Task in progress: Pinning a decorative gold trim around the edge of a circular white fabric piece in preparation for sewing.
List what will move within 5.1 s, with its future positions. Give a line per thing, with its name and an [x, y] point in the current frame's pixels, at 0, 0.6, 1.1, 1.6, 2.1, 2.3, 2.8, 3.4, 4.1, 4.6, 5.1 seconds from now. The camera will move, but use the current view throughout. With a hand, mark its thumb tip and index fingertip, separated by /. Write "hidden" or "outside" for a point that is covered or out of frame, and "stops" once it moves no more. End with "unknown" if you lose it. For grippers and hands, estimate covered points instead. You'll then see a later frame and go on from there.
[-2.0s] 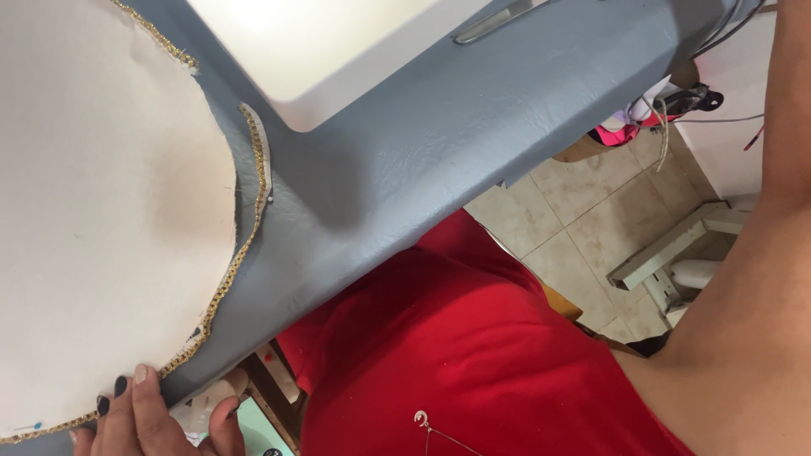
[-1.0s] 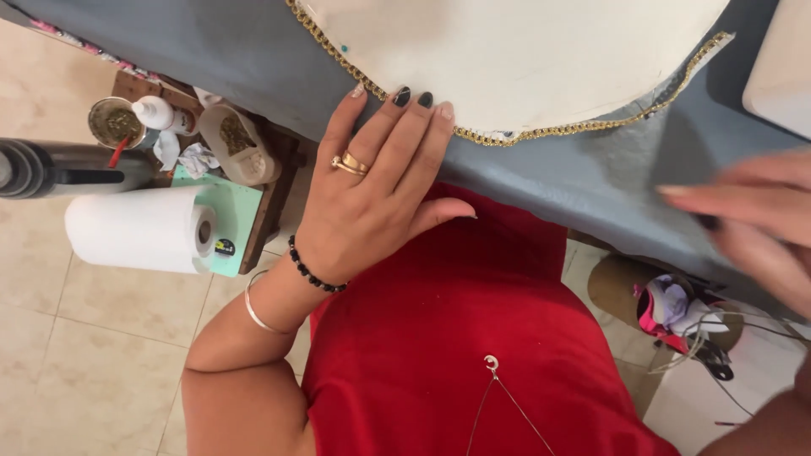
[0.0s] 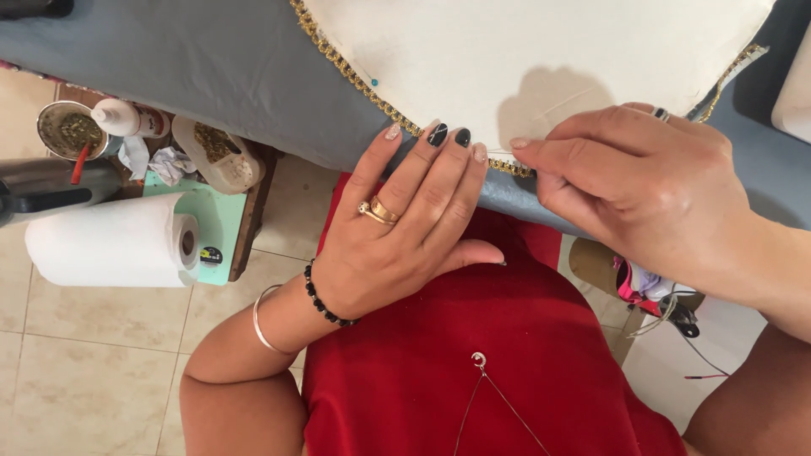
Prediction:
round white fabric piece: [532, 63] [529, 65] [533, 63] [535, 62] [535, 60] [534, 61] [532, 60] [540, 58] [541, 58] [539, 58] [555, 58]
gold decorative trim: [504, 166] [502, 166] [490, 163] [488, 160] [487, 157] [483, 157] [483, 155] [482, 159] [479, 155] [471, 151] [508, 168]
pink-headed sewing pin: hidden hidden hidden hidden hidden hidden hidden hidden hidden [475, 139] [488, 157]
left hand: [517, 259]/[482, 155] [520, 257]/[484, 153] [513, 255]/[465, 185] [508, 257]/[463, 187] [510, 254]/[467, 185] [508, 256]/[466, 185] [511, 254]/[463, 186] [510, 248]/[460, 184] [508, 248]/[460, 187] [508, 243]/[457, 187] [500, 230]/[445, 180]
right hand: [538, 159]/[524, 153] [528, 168]/[520, 153] [525, 157]/[513, 148] [515, 141]/[512, 138] [523, 145]/[517, 143] [524, 143]/[518, 148] [524, 136]/[519, 140] [524, 141]/[514, 148] [522, 132]/[516, 148] [490, 147]/[506, 140] [542, 188]/[544, 134]

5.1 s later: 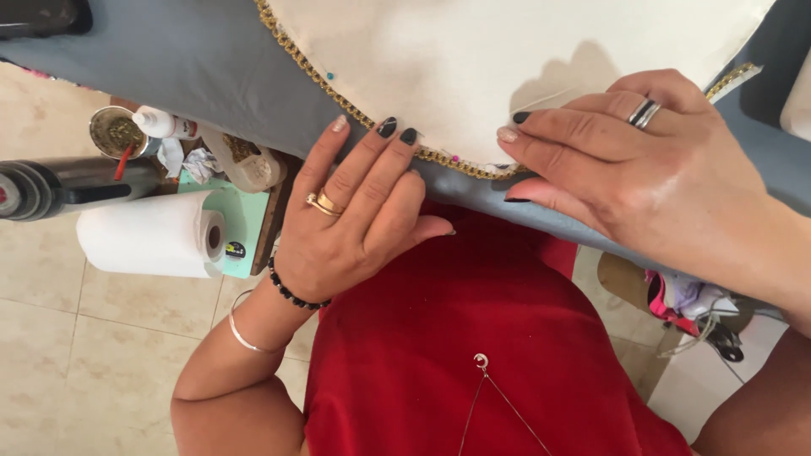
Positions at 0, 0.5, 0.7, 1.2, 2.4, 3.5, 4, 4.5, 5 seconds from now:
round white fabric piece: [513, 63] [538, 73] [538, 73] [538, 72] [521, 77] [521, 77] [521, 77] [529, 83] [530, 76]
gold decorative trim: [475, 171] [524, 171] [526, 169] [551, 146] [517, 184] [522, 173] [526, 164] [539, 160] [519, 164]
left hand: [460, 231]/[410, 181] [549, 271]/[514, 209] [545, 260]/[513, 206] [524, 145]/[524, 158] [494, 226]/[490, 208] [502, 227]/[495, 185] [508, 221]/[493, 177] [544, 229]/[510, 155] [515, 228]/[486, 179]
right hand: [511, 191]/[509, 137] [561, 182]/[552, 147] [564, 174]/[557, 148] [593, 122]/[586, 126] [737, 418]/[712, 374] [570, 198]/[577, 172] [611, 161]/[568, 163] [615, 153]/[569, 164] [580, 162]/[554, 170]

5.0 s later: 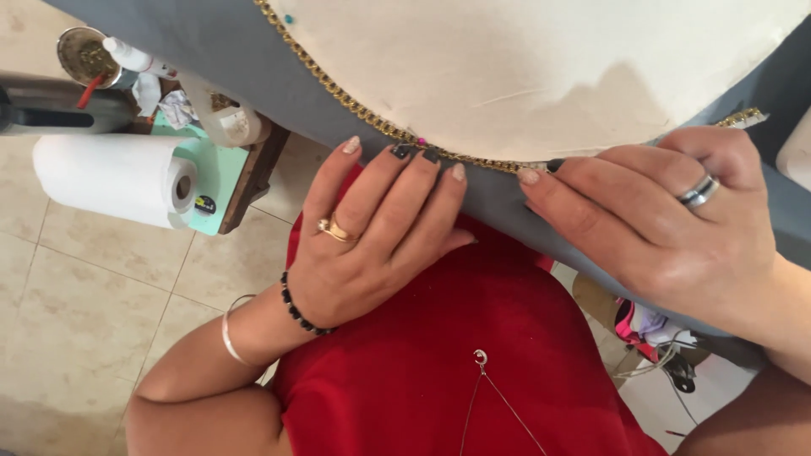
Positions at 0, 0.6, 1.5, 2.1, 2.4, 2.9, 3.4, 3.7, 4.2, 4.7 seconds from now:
round white fabric piece: [520, 63] [513, 66] [513, 60] [521, 62] [524, 40] outside [520, 57] [507, 61] [508, 65] [509, 69]
gold decorative trim: [492, 163] [472, 164] [380, 123] [514, 162] [513, 166] [499, 187] [471, 181] [449, 179] [450, 176] [512, 184]
left hand: [477, 234]/[456, 174] [492, 227]/[448, 177] [509, 238]/[493, 157] [514, 247]/[499, 162] [510, 249]/[497, 164] [504, 260]/[488, 174] [474, 255]/[455, 188] [440, 246]/[404, 186] [437, 237]/[396, 171] [512, 259]/[494, 172]
right hand: [561, 173]/[532, 177] [517, 173]/[510, 164] [546, 160]/[515, 172] [574, 169]/[541, 172] [531, 175]/[524, 145] [579, 183]/[522, 176] [544, 185]/[502, 175] [532, 178]/[501, 178] [544, 177]/[507, 176] [567, 177]/[540, 185]

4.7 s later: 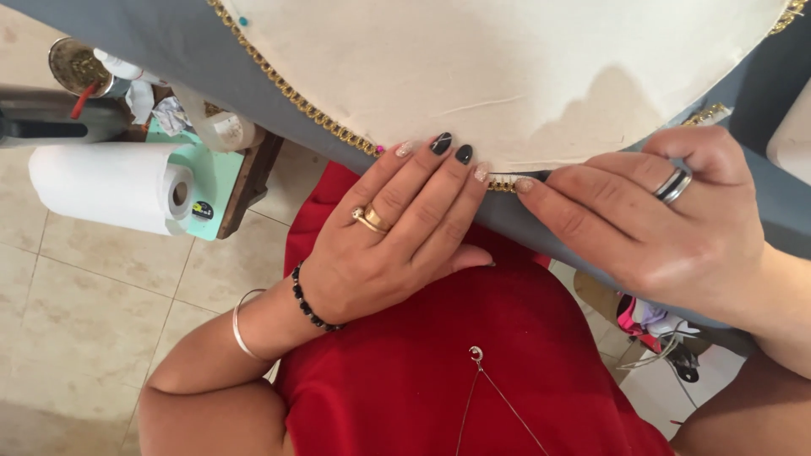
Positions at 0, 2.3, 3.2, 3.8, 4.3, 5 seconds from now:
gold decorative trim: [502, 184] [518, 179] [510, 183] [511, 188] [518, 185] [521, 180]
left hand: [505, 259]/[485, 172] [516, 280]/[491, 168] [515, 279]/[488, 172] [518, 269]/[491, 171] [523, 279]/[491, 188] [517, 278]/[494, 190]

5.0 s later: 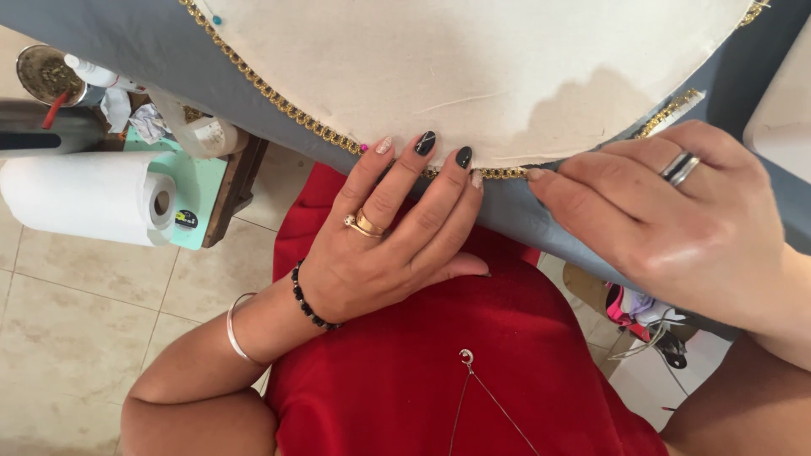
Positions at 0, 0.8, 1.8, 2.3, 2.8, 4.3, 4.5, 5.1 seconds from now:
round white fabric piece: [469, 66] [472, 73] [471, 72] [474, 66] [469, 62] [420, 67] [425, 67] [412, 74]
gold decorative trim: [504, 172] [495, 175] [495, 181] [495, 181] [490, 183] [438, 172] [434, 176] [505, 177]
pink-headed sewing pin: hidden [492, 159] [483, 165] [481, 164] [481, 163] [370, 149] [370, 149] hidden
left hand: [504, 270]/[478, 183] [501, 275]/[475, 175] [493, 268]/[474, 173] [489, 272]/[472, 180] [493, 273]/[471, 183] [369, 229]/[318, 165] [400, 249]/[345, 183] [461, 211]/[464, 175]
right hand: [556, 164]/[545, 178] [525, 159]/[516, 160] [508, 158]/[501, 159] [501, 153]/[501, 155] [509, 157]/[501, 157] [554, 201]/[524, 193] [555, 191]/[536, 198] [518, 120]/[509, 122]

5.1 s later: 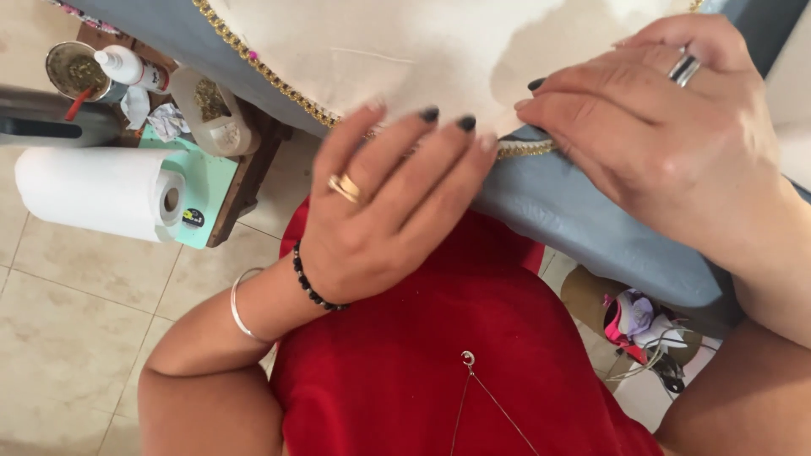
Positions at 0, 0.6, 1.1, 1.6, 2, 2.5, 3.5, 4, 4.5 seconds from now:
round white fabric piece: [437, 57] [426, 15] [434, 22] [428, 39] [433, 39] [431, 38] outside [387, 1] [384, 8]
gold decorative trim: [522, 148] [553, 156] [542, 143] [518, 158] [517, 150] [526, 134] [569, 126] [616, 100] [607, 105]
left hand: [482, 174]/[487, 140] [482, 109]/[498, 128] [493, 117]/[492, 131] [494, 169]/[492, 136] [495, 137]/[510, 121] [493, 131]/[498, 131] [547, 171]/[541, 134] [559, 117]/[603, 108] [555, 114]/[581, 105]
right hand: [534, 99]/[526, 102] [648, 157]/[660, 128] [664, 103]/[651, 145] [603, 113]/[549, 127] [556, 129]/[538, 135] [516, 153]/[537, 143] [618, 109]/[618, 104] [701, 50]/[653, 39] [666, 37]/[644, 53]

